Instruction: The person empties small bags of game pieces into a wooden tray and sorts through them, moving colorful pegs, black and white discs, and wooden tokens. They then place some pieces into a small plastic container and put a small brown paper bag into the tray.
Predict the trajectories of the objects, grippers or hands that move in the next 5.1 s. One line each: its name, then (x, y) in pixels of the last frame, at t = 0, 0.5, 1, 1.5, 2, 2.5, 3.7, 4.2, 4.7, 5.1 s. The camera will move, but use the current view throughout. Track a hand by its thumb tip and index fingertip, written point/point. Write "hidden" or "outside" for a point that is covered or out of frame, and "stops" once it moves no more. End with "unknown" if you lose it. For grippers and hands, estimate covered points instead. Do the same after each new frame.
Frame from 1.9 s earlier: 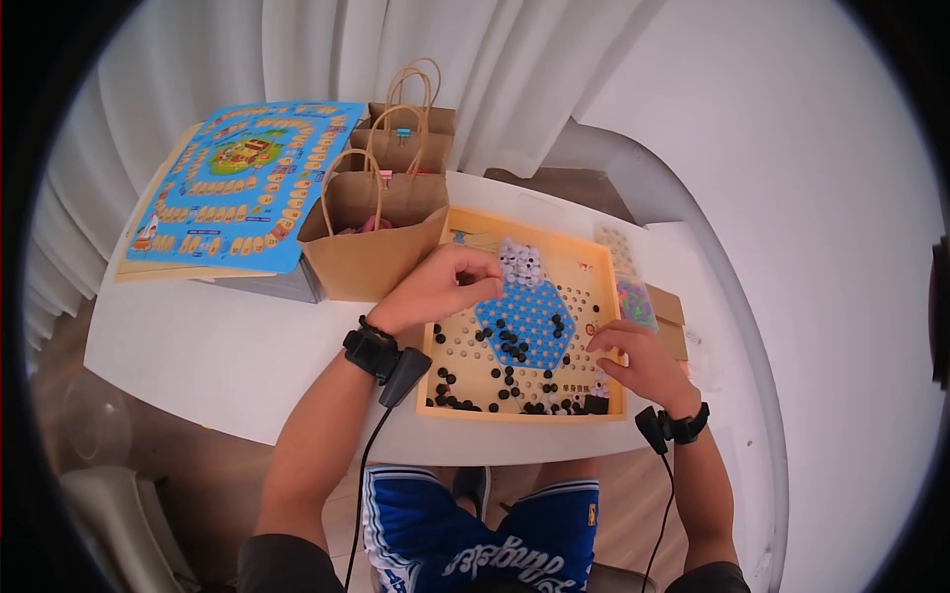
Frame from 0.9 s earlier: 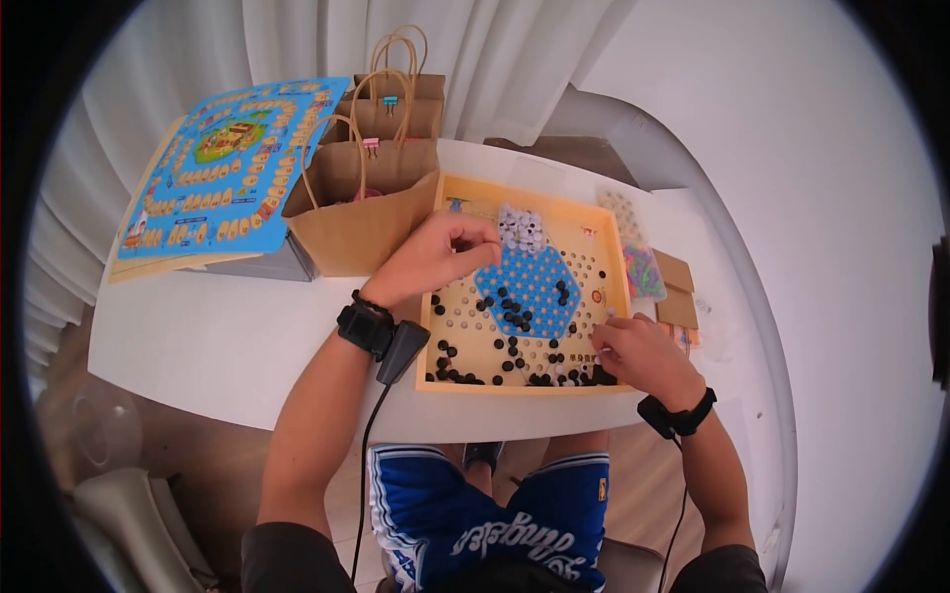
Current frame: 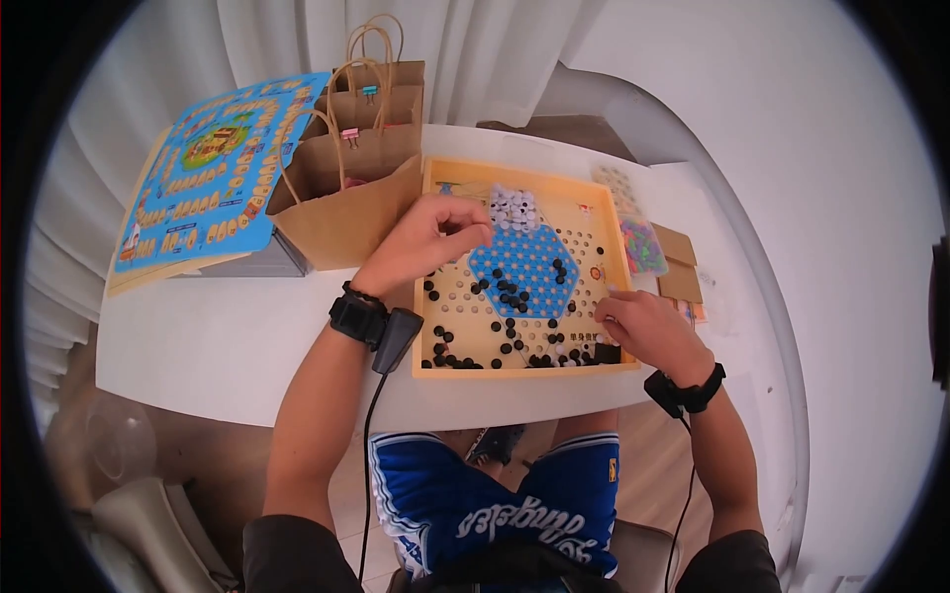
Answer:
small bunch of white discs: (601, 323) (600, 321) (601, 321) (603, 321) (600, 320) (599, 320) (602, 322) (558, 227) hidden hidden
right hand: (613, 321)/(607, 319) (612, 320)/(606, 320) (610, 321)/(606, 319) (610, 321)/(608, 321) (609, 321)/(607, 320) (608, 321)/(608, 320) (609, 321)/(608, 319) (564, 237)/(560, 231) (614, 289)/(603, 276) (623, 332)/(624, 326)

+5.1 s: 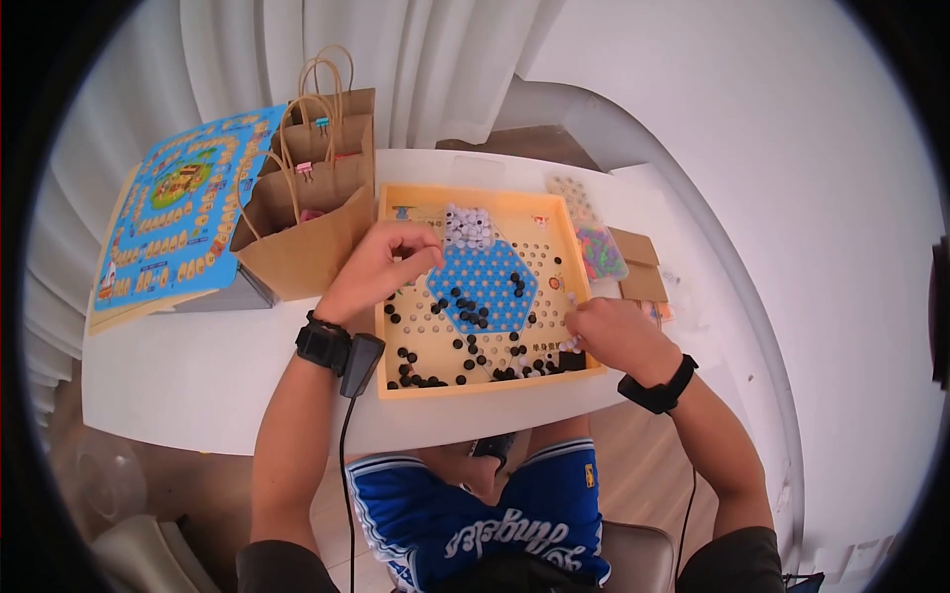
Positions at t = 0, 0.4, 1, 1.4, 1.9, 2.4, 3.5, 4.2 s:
small bunch of white discs: (570, 344) (569, 345) (568, 345) (569, 344) (567, 341) (518, 258) hidden hidden
right hand: (585, 338)/(586, 332) (581, 334)/(585, 333) (580, 337)/(587, 332) (580, 335)/(587, 335) (582, 333)/(585, 330) (530, 269)/(524, 265) (549, 342)/(548, 336) (552, 355)/(551, 351)

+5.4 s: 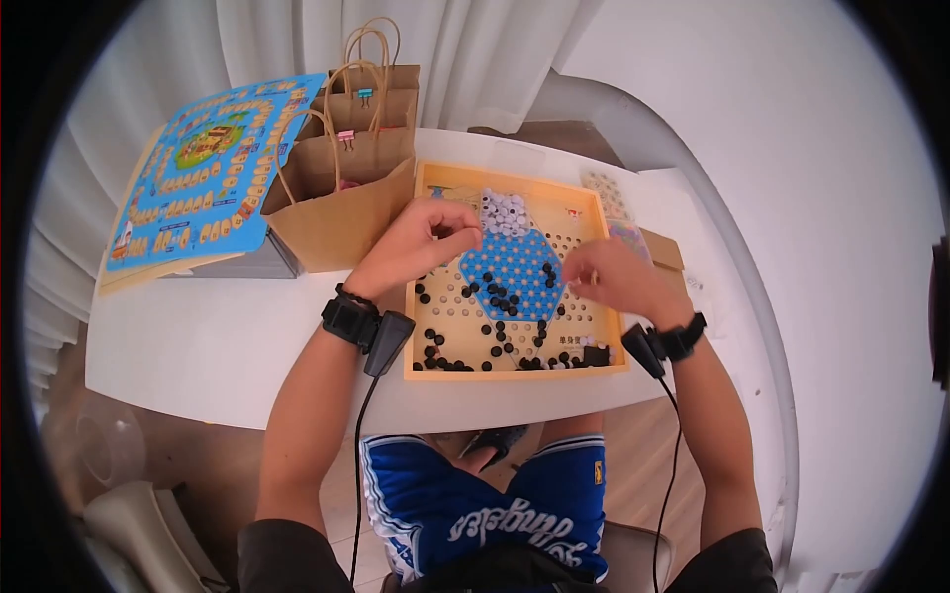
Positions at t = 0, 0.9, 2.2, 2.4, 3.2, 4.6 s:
white disc: hidden (581, 339) (551, 242) (519, 203) hidden hidden
right hand: (575, 286)/(572, 278) (589, 336)/(586, 331) (560, 254)/(556, 249) (531, 206)/(527, 202) (541, 358)/(537, 348) (532, 348)/(531, 341)

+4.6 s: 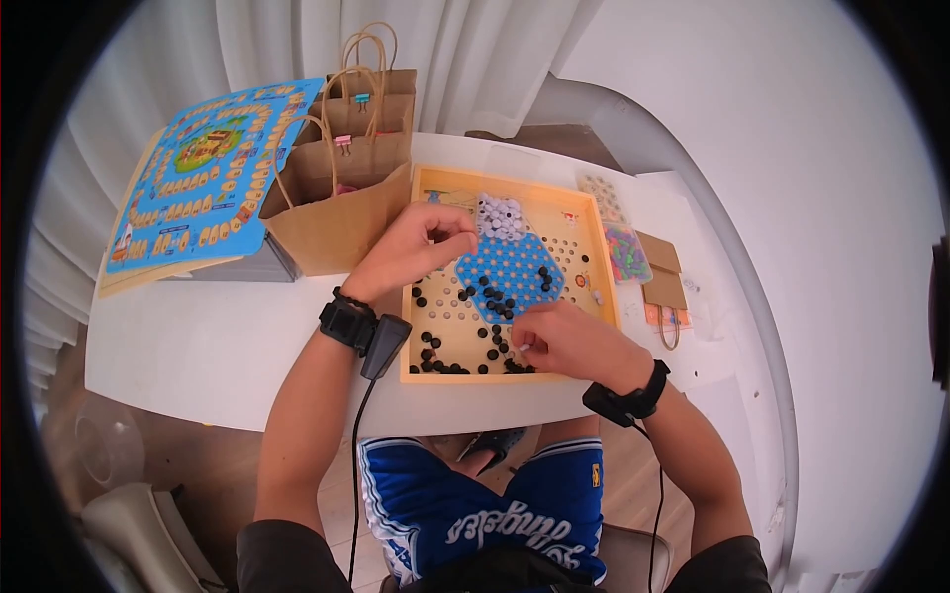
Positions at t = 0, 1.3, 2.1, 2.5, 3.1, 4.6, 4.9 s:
left hand: (474, 243)/(469, 253) (469, 240)/(467, 252) (574, 362)/(584, 358) (573, 370)/(582, 363) (550, 288)/(562, 278) (586, 368)/(594, 363) (587, 368)/(594, 362)
right hand: (528, 351)/(527, 344) (642, 268)/(635, 266) (636, 296)/(633, 298) stops

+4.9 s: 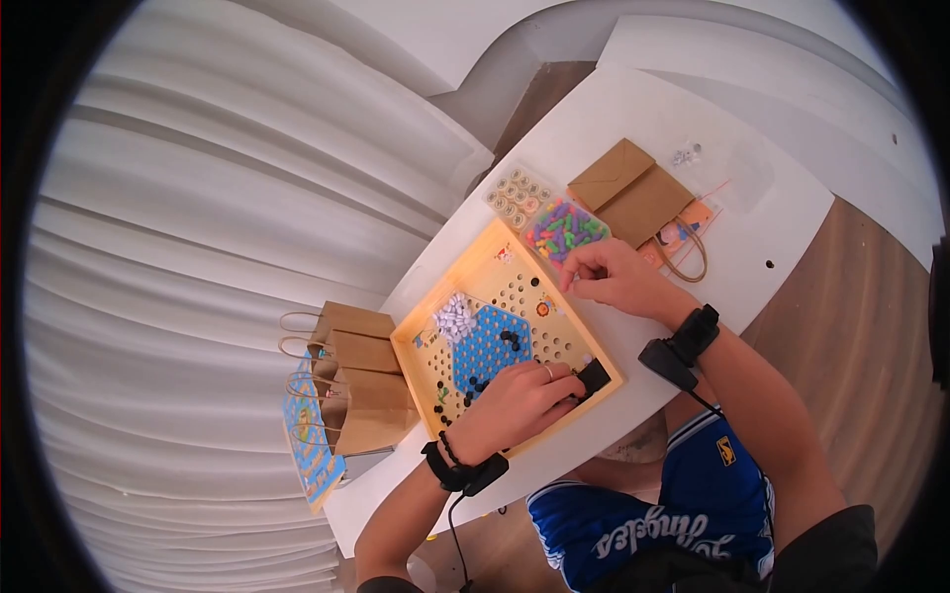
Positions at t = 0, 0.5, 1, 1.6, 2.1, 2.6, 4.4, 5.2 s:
left hand: (572, 405)/(576, 394) (554, 391)/(553, 380) (542, 398)/(543, 390) (509, 343)/(512, 330) (584, 364)/(580, 352) (564, 362)/(561, 355) (454, 317)/(453, 309) (563, 331)/(560, 321)

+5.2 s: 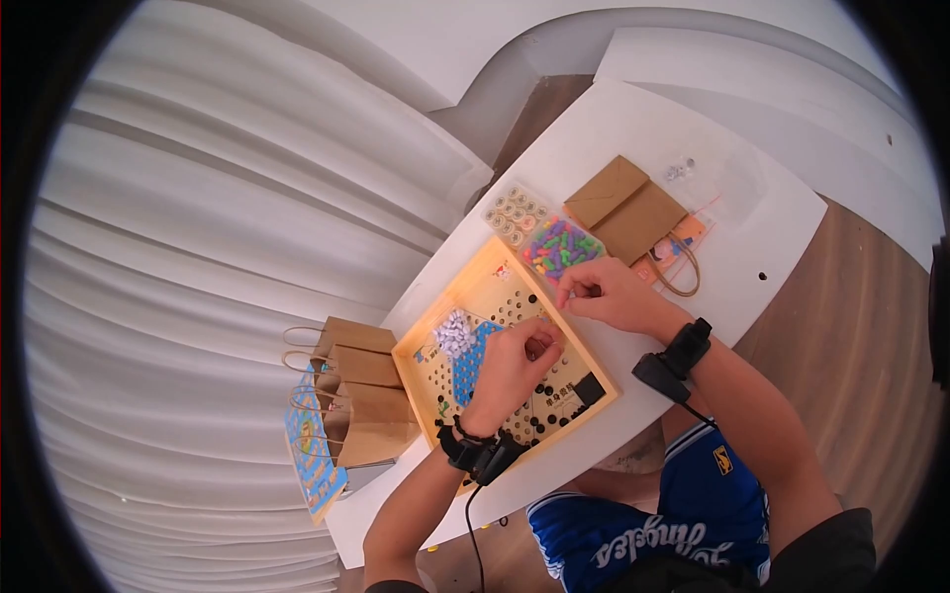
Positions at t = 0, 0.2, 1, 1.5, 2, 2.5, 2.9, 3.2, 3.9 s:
white disc: hidden hidden hidden hidden hidden hidden hidden (570, 357) (502, 346)
left hand: (559, 346)/(556, 337) (567, 339)/(564, 331) (452, 335)/(445, 325) (560, 402)/(591, 380) (548, 398)/(582, 372) (576, 366)/(565, 348) (564, 358)/(560, 349) (575, 362)/(570, 356) (510, 353)/(505, 345)

